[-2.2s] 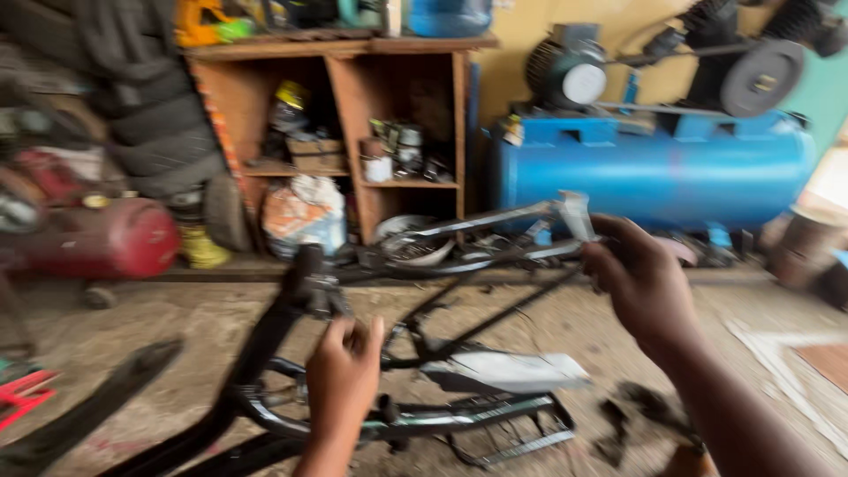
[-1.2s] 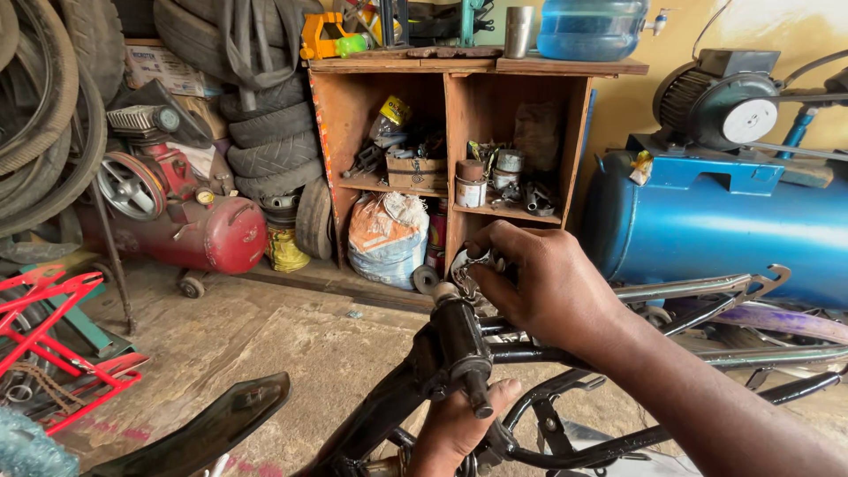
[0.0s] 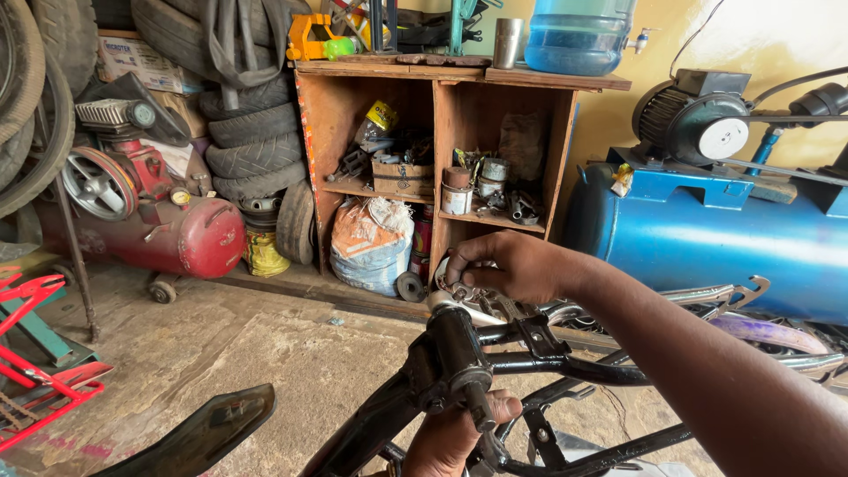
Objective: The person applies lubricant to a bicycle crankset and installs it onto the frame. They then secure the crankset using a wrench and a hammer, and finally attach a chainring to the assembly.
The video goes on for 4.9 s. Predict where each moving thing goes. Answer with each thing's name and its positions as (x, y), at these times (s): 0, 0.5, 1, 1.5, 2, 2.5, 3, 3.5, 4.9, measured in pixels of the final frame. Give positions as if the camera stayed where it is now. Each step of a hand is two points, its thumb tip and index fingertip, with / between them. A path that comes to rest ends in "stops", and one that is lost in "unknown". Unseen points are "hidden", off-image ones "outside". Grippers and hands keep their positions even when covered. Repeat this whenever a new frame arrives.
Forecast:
small silver wrench: (462, 290) (482, 301) (470, 276) (464, 275) (471, 282) (509, 238) (453, 268) hidden (466, 281)
right hand: (462, 284)/(450, 284) (490, 310)/(471, 293) (473, 258)/(465, 234) (466, 266)/(452, 250) (457, 300)/(451, 282) (472, 253)/(475, 244) (434, 285)/(440, 263) (417, 285)/(419, 287) (461, 295)/(454, 283)

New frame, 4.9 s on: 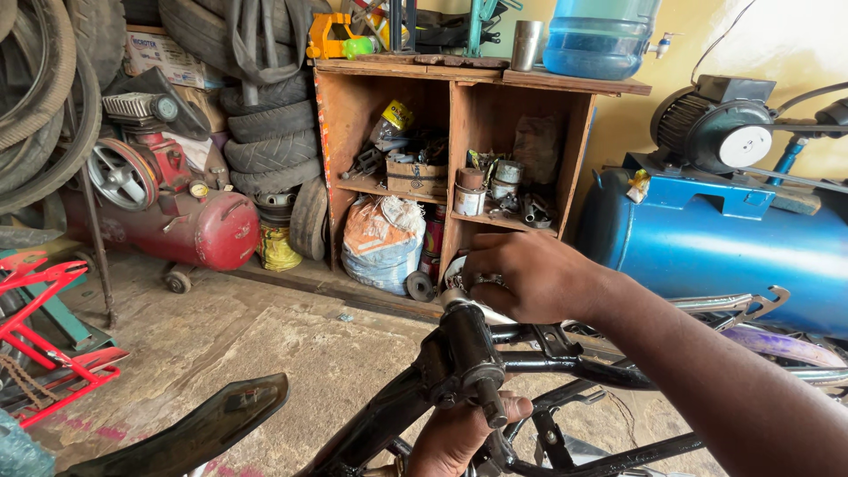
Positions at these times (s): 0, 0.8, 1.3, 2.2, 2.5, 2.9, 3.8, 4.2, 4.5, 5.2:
small silver wrench: (482, 280) (499, 248) (473, 270) (504, 259) (511, 257) (482, 283) (474, 289) (473, 288) (472, 287) (483, 275)
left hand: (519, 399)/(505, 377) (519, 398)/(499, 370) (520, 405)/(508, 377) (516, 405)/(510, 391) (517, 404)/(513, 390) (520, 406)/(514, 395) (513, 406)/(509, 392) (518, 403)/(510, 388) (515, 404)/(508, 386) (513, 404)/(506, 381)
right hand: (477, 293)/(470, 281) (487, 190)/(464, 183) (505, 255)/(485, 245) (522, 266)/(509, 251) (517, 264)/(494, 245) (485, 277)/(467, 279) (484, 280)/(477, 281) (472, 282)/(459, 286) (466, 281)/(465, 292) (482, 268)/(485, 283)

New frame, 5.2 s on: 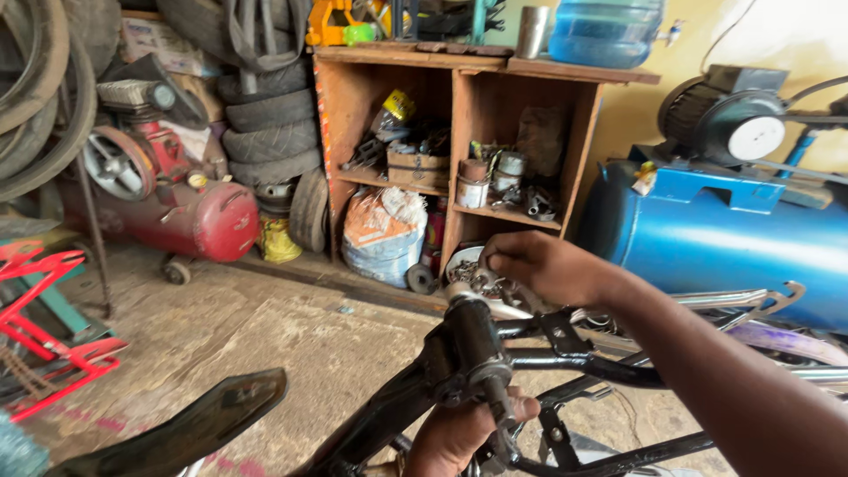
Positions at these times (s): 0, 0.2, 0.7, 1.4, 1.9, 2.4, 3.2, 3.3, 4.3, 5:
small silver wrench: (488, 272) (482, 279) (474, 288) (490, 296) (499, 303) (506, 270) (471, 282) (472, 270) hidden hidden
right hand: (486, 265)/(490, 280) (476, 268)/(478, 277) (467, 274)/(480, 279) (503, 301)/(485, 286) (495, 294)/(501, 299) (516, 252)/(505, 237) (433, 206)/(427, 200) (443, 198)/(438, 200) (457, 286)/(439, 263) (438, 240)/(431, 236)

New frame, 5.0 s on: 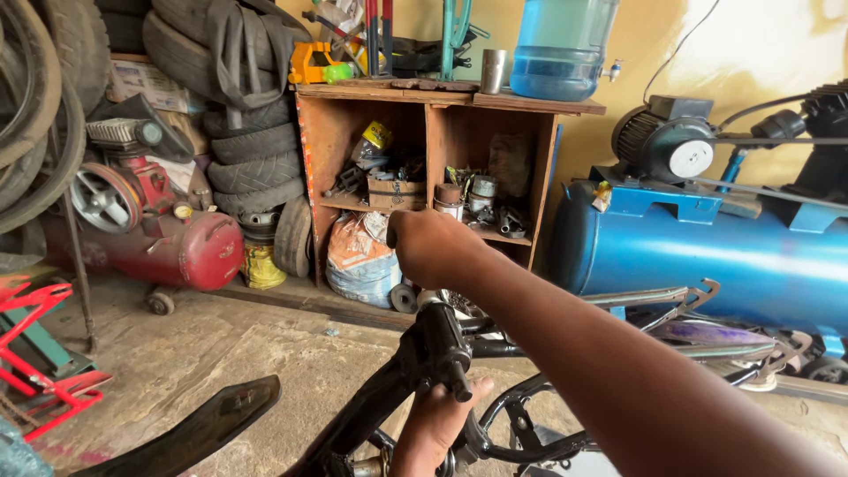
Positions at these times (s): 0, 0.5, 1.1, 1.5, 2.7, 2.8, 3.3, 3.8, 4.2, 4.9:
left hand: (489, 379)/(466, 372) (486, 380)/(477, 361) (487, 379)/(477, 364) (489, 379)/(480, 379) (487, 378)/(471, 352) (487, 378)/(472, 353) (490, 379)/(482, 374) (487, 378)/(481, 370) stops
right hand: (409, 244)/(403, 241) (434, 302)/(428, 288) (404, 230)/(404, 228) (409, 234)/(403, 226) (394, 241)/(396, 239) (393, 224)/(395, 225) (406, 287)/(412, 277) (424, 298)/(412, 297) (384, 246)/(395, 251) (393, 250)/(393, 240)

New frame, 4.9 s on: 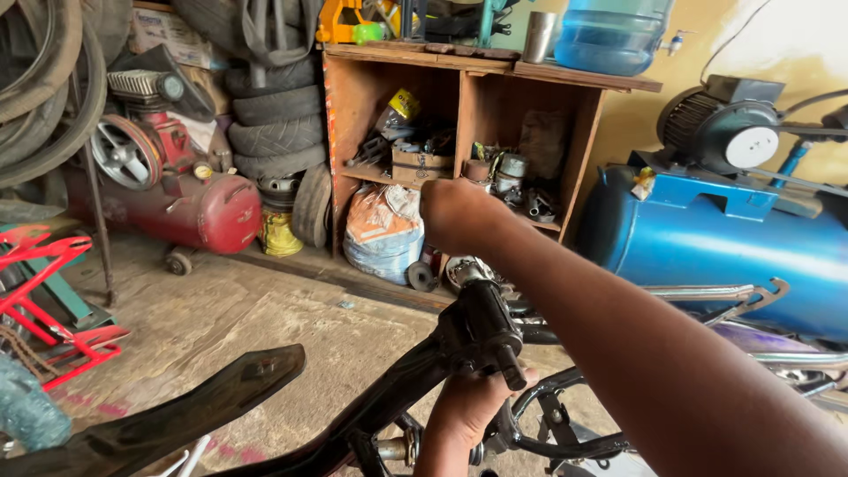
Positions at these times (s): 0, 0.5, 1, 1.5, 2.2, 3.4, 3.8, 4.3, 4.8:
small silver wrench: hidden hidden hidden hidden hidden (523, 303) outside outside outside
left hand: (529, 374)/(520, 360) (529, 373)/(521, 373) (533, 376)/(525, 379) (531, 377)/(521, 380) (524, 369)/(515, 374) (387, 469)/(354, 417) outside outside outside
right hand: (432, 229)/(432, 218) (453, 198)/(457, 200) (443, 252)/(460, 255) (442, 250)/(450, 248) (446, 228)/(448, 240) (578, 322)/(555, 270) outside outside outside

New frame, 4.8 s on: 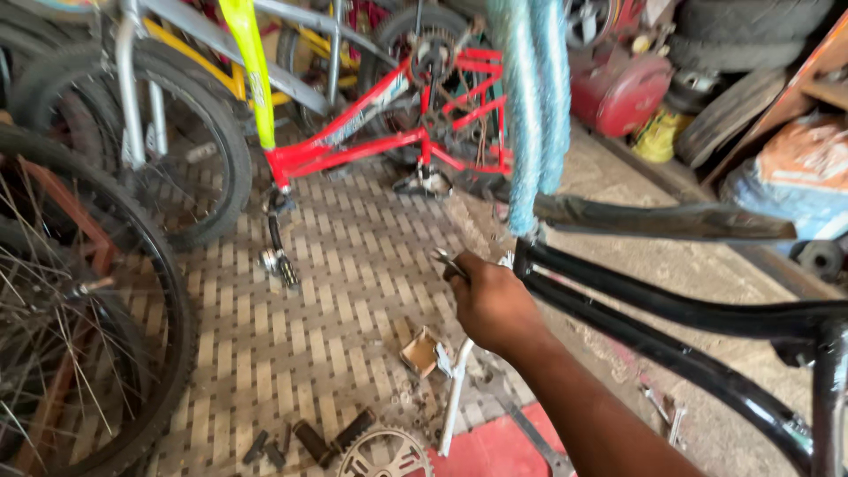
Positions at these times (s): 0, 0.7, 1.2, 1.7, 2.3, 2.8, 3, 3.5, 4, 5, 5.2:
small silver wrench: (454, 266) outside outside outside hidden hidden hidden hidden hidden hidden hidden
silver chainring with crank arm and pedal: (388, 469) outside hidden hidden hidden hidden hidden outside outside outside outside
left hand: (397, 433)/(385, 427) (689, 230)/(700, 248) outside outside outside outside outside outside outside outside outside
right hand: (455, 276)/(455, 272) outside outside outside unknown

